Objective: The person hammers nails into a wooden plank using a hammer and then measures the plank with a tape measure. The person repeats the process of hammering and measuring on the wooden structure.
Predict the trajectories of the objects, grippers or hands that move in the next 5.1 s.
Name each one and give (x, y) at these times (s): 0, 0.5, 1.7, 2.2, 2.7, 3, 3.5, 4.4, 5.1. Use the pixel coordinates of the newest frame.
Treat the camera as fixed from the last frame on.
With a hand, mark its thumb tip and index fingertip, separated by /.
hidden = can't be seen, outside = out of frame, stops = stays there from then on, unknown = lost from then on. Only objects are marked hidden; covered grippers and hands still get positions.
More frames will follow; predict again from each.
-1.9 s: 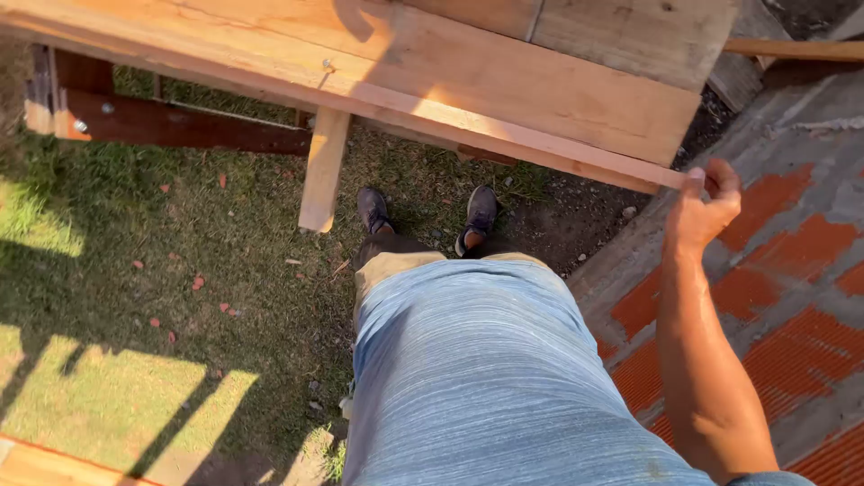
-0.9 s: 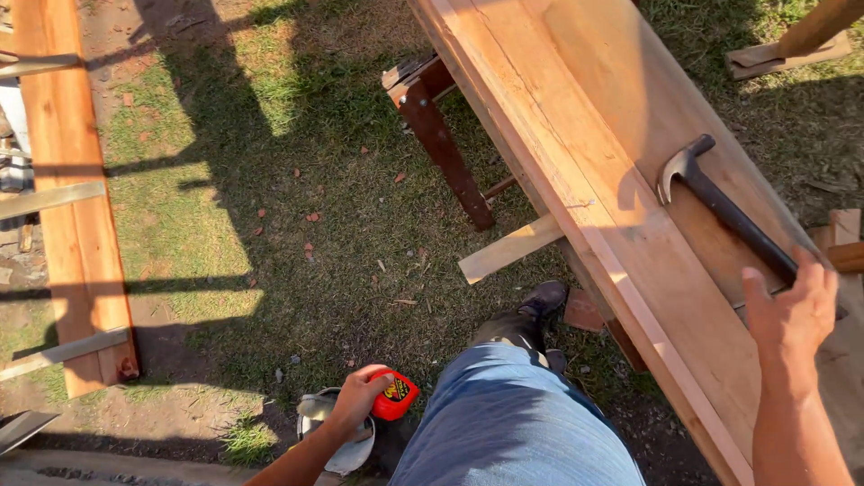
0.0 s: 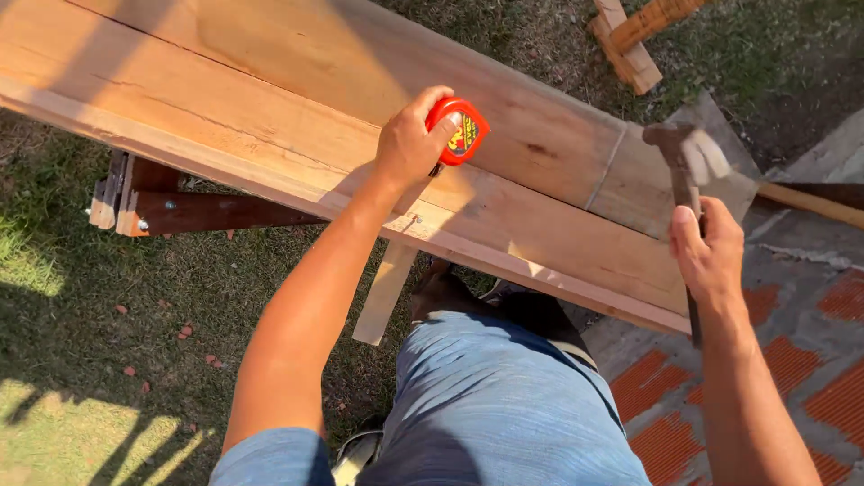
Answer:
red tape measure: (458, 131) (496, 117) (489, 132) stops
claw hammer: (687, 209) (741, 441) (716, 403) (705, 389) (702, 402) (702, 405) (706, 402) (714, 395) (697, 237)
thin wooden strip: (351, 205) (351, 205) (475, 259) (478, 255) (524, 265) (514, 261) (507, 257) (480, 252) (441, 242)
left hand: (453, 118)/(448, 96) (524, 126)/(532, 97) (585, 298)/(590, 292) (581, 291)/(584, 292) (555, 281)/(577, 278) (552, 279)/(575, 276) (555, 278)/(572, 276) (562, 291)/(578, 283) (528, 268)/(538, 258)
right hand: (674, 212)/(677, 217) (755, 428)/(731, 418) (717, 388)/(695, 381) (703, 383)/(685, 378) (704, 379)/(683, 371) (708, 378)/(685, 368) (708, 377)/(690, 369) (710, 380)/(698, 376) (665, 225)/(687, 216)

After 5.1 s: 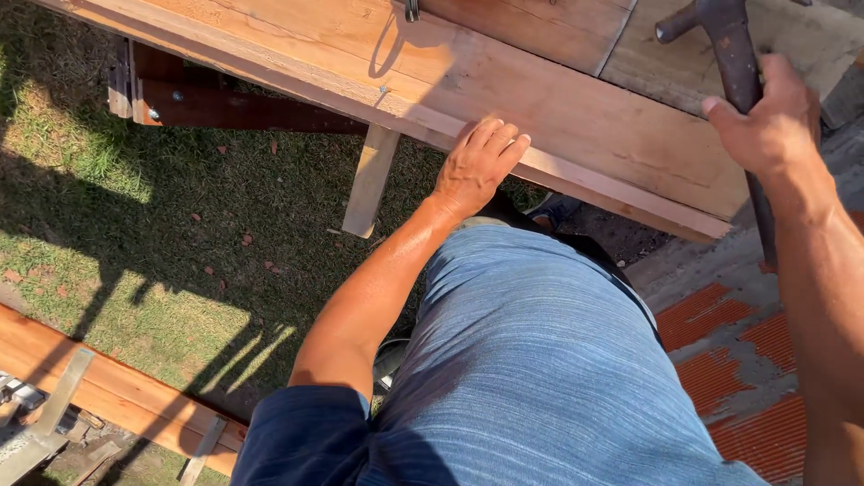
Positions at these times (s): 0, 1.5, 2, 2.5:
claw hammer: (747, 108) (692, 41) stops
thin wooden strip: (405, 116) (330, 112) (363, 66) (447, 25)
left hand: (510, 151)/(523, 138) (452, 161)/(460, 140) (385, 245)/(391, 246) (334, 316)/(333, 298)

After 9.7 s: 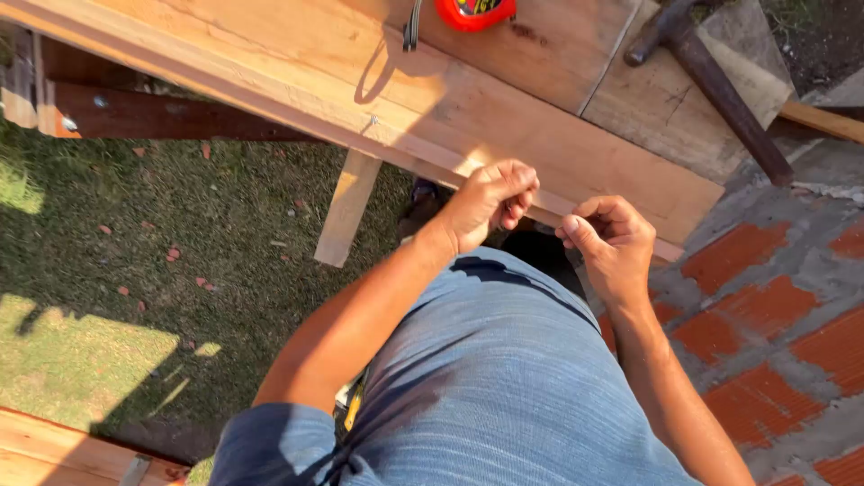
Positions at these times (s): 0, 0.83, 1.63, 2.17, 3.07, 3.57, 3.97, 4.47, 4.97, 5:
red tape measure: (474, 11) (474, 11) (474, 11) (474, 11) (479, 274) (566, 335) (568, 310) (588, 325) (623, 318) (626, 321)
claw hammer: (715, 92) (715, 92) hidden hidden (221, 62) hidden hidden hidden hidden hidden
left hand: (532, 175)/(534, 188) (490, 201)/(488, 216) (375, 258)/(386, 255) (315, 246)/(330, 256) (486, 235)/(511, 251) (571, 318)/(597, 311) (593, 305)/(578, 306) (617, 348)/(602, 331) (679, 308)/(670, 324) (683, 306)/(674, 321)
right hand: (562, 221)/(575, 217) (669, 92)/(721, 51) unknown

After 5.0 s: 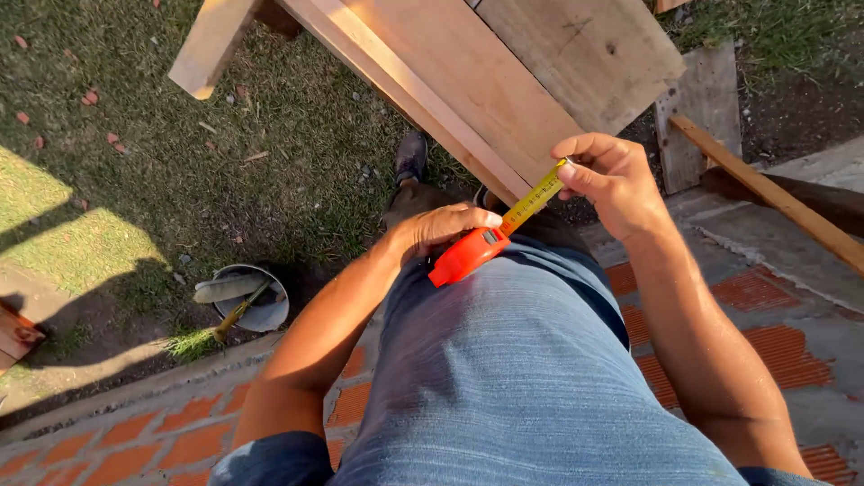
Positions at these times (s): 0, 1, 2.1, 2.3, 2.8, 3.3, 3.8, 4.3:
red tape measure: (468, 255) (456, 271) (452, 257) (454, 258) (461, 256) (455, 258) stops
thin wooden strip: (421, 94) (421, 94) (421, 94) (490, 172) (430, 121) (464, 149) (474, 151) (474, 151)
left hand: (501, 225)/(494, 246) (495, 241)/(485, 258) (479, 227)/(472, 233) stops
right hand: (559, 171)/(559, 156) (665, 61)/(662, 47) (548, 198)/(561, 179) (526, 215)/(544, 192) (518, 216)/(543, 196) (518, 210)/(544, 200) (524, 210)/(543, 203) (526, 210)/(543, 204)

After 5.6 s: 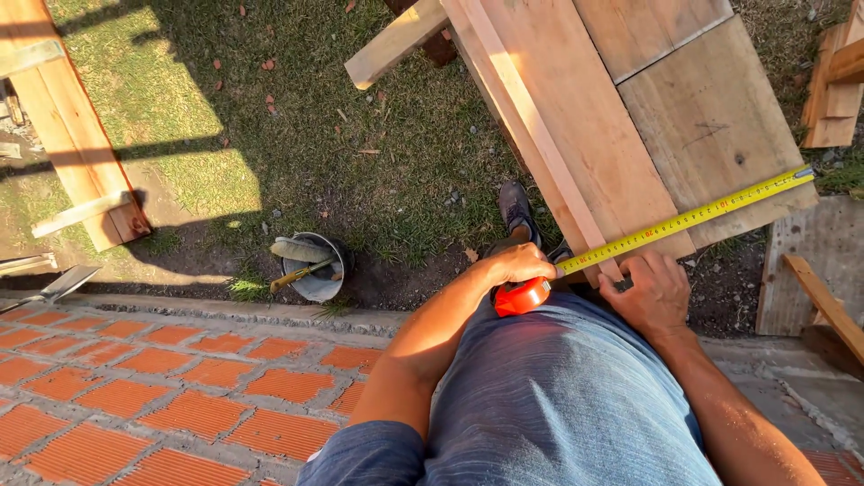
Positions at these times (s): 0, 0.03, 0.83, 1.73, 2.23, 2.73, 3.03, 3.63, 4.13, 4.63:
thin wooden strip: (540, 135) (541, 135) (558, 172) (574, 195) (577, 200) (574, 195) (575, 197) (577, 199) (577, 200) (549, 150)

